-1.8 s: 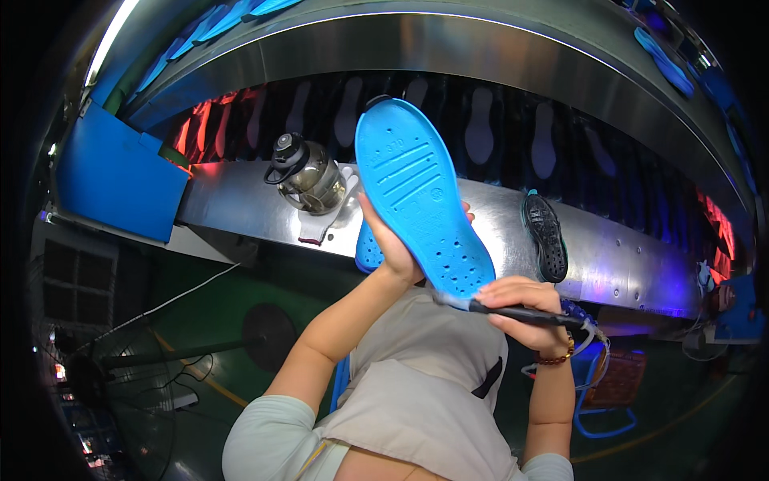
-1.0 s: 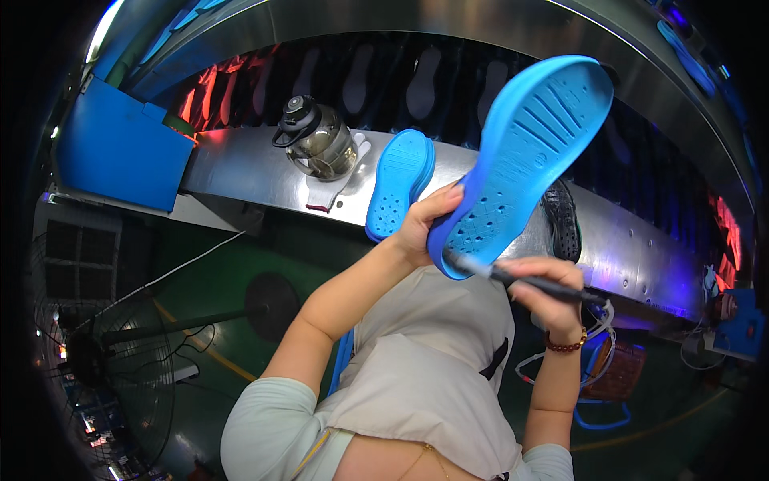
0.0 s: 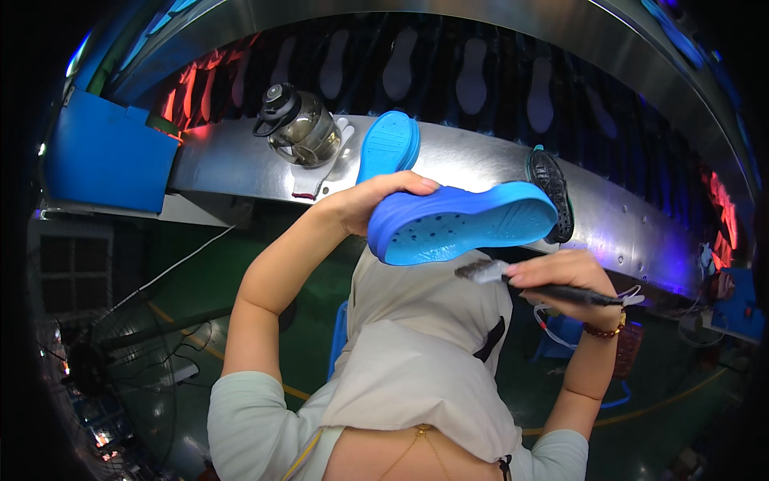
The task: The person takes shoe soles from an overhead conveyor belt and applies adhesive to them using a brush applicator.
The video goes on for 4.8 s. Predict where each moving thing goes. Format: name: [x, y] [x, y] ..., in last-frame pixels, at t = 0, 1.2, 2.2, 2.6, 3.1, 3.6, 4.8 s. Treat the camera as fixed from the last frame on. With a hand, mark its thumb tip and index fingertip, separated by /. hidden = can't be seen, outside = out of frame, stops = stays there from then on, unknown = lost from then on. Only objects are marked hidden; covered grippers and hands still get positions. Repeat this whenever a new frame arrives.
black-handled adhesive brush: [535, 284] [507, 292] [488, 286] [508, 257] [512, 302] [520, 295] [541, 209]
blue shoe sole: [463, 224] [434, 179] [474, 126] [497, 123] [503, 203] [481, 235] [466, 196]
left hand: [434, 191]/[455, 208] [372, 134]/[456, 132] [421, 141]/[470, 134] [422, 131]/[476, 130] [462, 170]/[486, 186] [468, 199]/[471, 220] [430, 174]/[457, 188]
right hand: [529, 288]/[522, 273] [492, 289]/[490, 270] [485, 282]/[486, 262] [500, 269]/[500, 250] [501, 302]/[494, 294] [515, 294]/[501, 289] [535, 202]/[533, 190]

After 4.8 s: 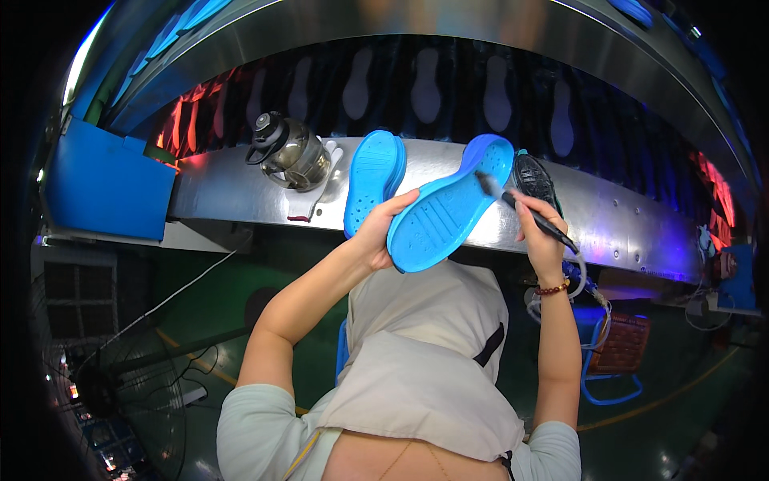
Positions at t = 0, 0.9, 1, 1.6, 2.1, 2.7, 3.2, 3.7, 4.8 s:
black-handled adhesive brush: [526, 212] [536, 246] [545, 243] [534, 236] [513, 219] [478, 189] [511, 216] [494, 257] [505, 254]
blue shoe sole: [451, 207] outside outside hidden hidden hidden hidden hidden hidden
blue shoe sole: [373, 180] [373, 180] [373, 180] [367, 187] [423, 214] [454, 215] [448, 215] [449, 207] [407, 147]
left hand: [414, 188]/[443, 199] outside/[473, 3] [461, 100]/[477, 96] [350, 217]/[351, 212] [420, 218]/[455, 210] [417, 200]/[469, 201] [400, 192]/[470, 201] [392, 181]/[467, 183] [349, 159]/[443, 140]
right hand: [519, 206]/[516, 194] [549, 246]/[537, 231] [553, 249]/[547, 231] [539, 242]/[538, 226] [521, 225]/[516, 207] [468, 185]/[469, 175] [499, 227]/[496, 214] [491, 259]/[484, 238] [515, 264]/[511, 246]

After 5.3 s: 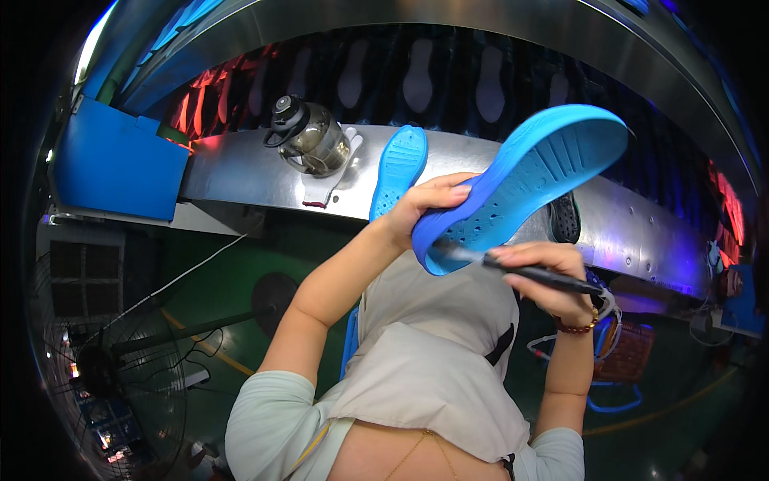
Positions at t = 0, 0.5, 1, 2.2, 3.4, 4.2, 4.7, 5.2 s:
black-handled adhesive brush: [517, 267] [523, 301] [527, 278] [504, 244] [508, 260] [529, 294] [541, 242] [563, 257]
blue shoe sole: [519, 186] [494, 235] [469, 226] [438, 196] [487, 131] [494, 243] [500, 209] [523, 156]
left hand: [461, 192]/[494, 181] [479, 219]/[491, 221] [438, 194]/[460, 204] [369, 148]/[452, 139] [424, 151]/[470, 142] [483, 209]/[483, 232] [465, 180]/[486, 196] [480, 139]/[494, 144]
right hand: [510, 286]/[506, 266] [516, 305]/[504, 295] [526, 285]/[519, 272] [498, 261]/[495, 240] [505, 269]/[500, 250] [527, 292]/[511, 284] [543, 249]/[535, 228] [563, 260]/[562, 245]

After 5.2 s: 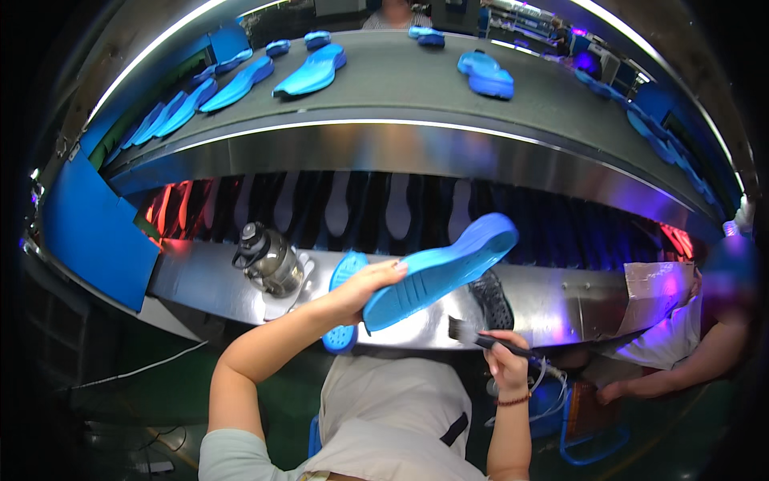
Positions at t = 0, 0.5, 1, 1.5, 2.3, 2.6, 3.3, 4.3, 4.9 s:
black-handled adhesive brush: [493, 343] [499, 339] [500, 342] [517, 349] [480, 310] [468, 288] [459, 314] [470, 368] [472, 357]
blue shoe sole: [440, 272] [394, 59] [388, 69] stops
blue shoe sole: [485, 75] [485, 75] [481, 70] [494, 93] [429, 327] [428, 326] [432, 324] [393, 271] [395, 257]
left hand: [404, 264]/[419, 264] [381, 70]/[407, 84] [502, 116]/[485, 76] [494, 112]/[476, 95] [401, 315]/[446, 322] [388, 304]/[442, 309] [387, 291]/[447, 298] [324, 265]/[408, 246] [323, 248]/[411, 235]
right hand: [493, 345]/[490, 333] [503, 342]/[500, 333] [507, 342]/[502, 334] [519, 346]/[516, 334] [480, 314]/[475, 301] [461, 290]/[457, 278] [450, 319]/[446, 305] [465, 371]/[458, 357] [468, 364]/[462, 348]

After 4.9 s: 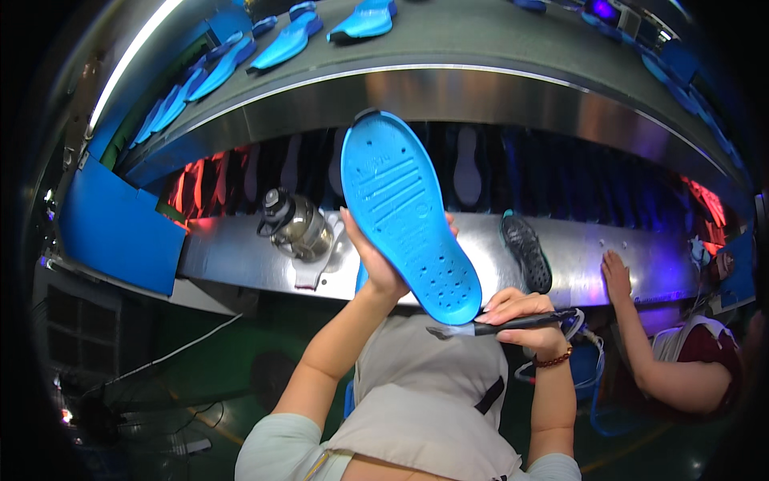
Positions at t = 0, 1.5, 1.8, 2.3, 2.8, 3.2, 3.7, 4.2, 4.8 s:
black-handled adhesive brush: [500, 325] [534, 320] [539, 313] [531, 305] [495, 286] [499, 287] [489, 333] [490, 301] [497, 300]
blue shoe sole: [408, 219] [483, 278] [470, 279] [452, 266] [445, 282] [432, 267] [413, 246] [465, 198] [482, 180]
left hand: [334, 214]/[429, 193] [456, 254]/[479, 266] [430, 248]/[452, 264] [393, 236]/[424, 248] [403, 224]/[464, 239] [376, 213]/[447, 212] [351, 200]/[429, 192] [414, 227]/[455, 215] [410, 202]/[450, 191]
right hand: [495, 332]/[489, 315] [521, 332]/[510, 315] [526, 323]/[517, 307] [522, 316]/[518, 300] [482, 290]/[479, 278] [481, 306]/[477, 291] [487, 335]/[478, 321] [487, 308]/[482, 291] [496, 301]/[494, 284]

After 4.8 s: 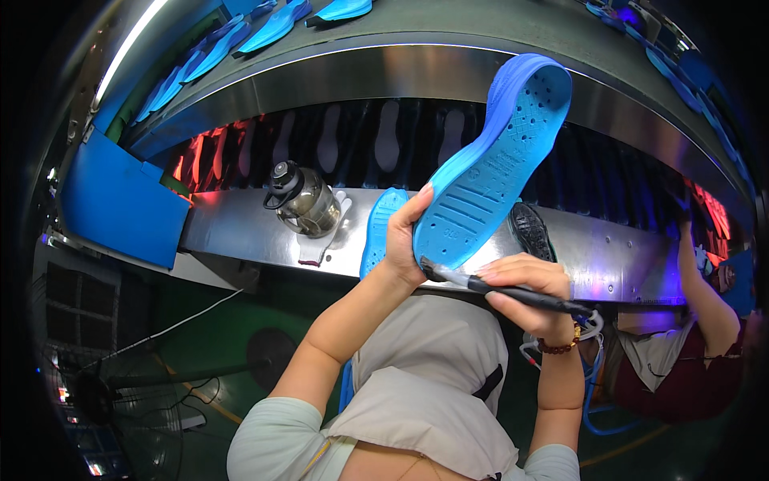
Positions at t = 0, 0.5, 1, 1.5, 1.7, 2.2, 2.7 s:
black-handled adhesive brush: [500, 290] [511, 324] [540, 320] [533, 291] [540, 247] [562, 296] [560, 275]
blue shoe sole: [493, 166] [507, 256] [489, 278] [465, 246] [479, 240] [475, 161] [431, 3]
left hand: [419, 184]/[460, 177] [478, 225]/[496, 240] [476, 250]/[480, 257] [431, 229]/[458, 240] [438, 227]/[469, 238] [391, 147]/[448, 147] [482, 262]/[491, 250]
right hand: [498, 290]/[498, 274] [504, 323]/[494, 314] [534, 327]/[522, 314] [520, 305]/[511, 287] [530, 250]/[523, 242] [563, 304]/[559, 290] [574, 279]/[564, 273]

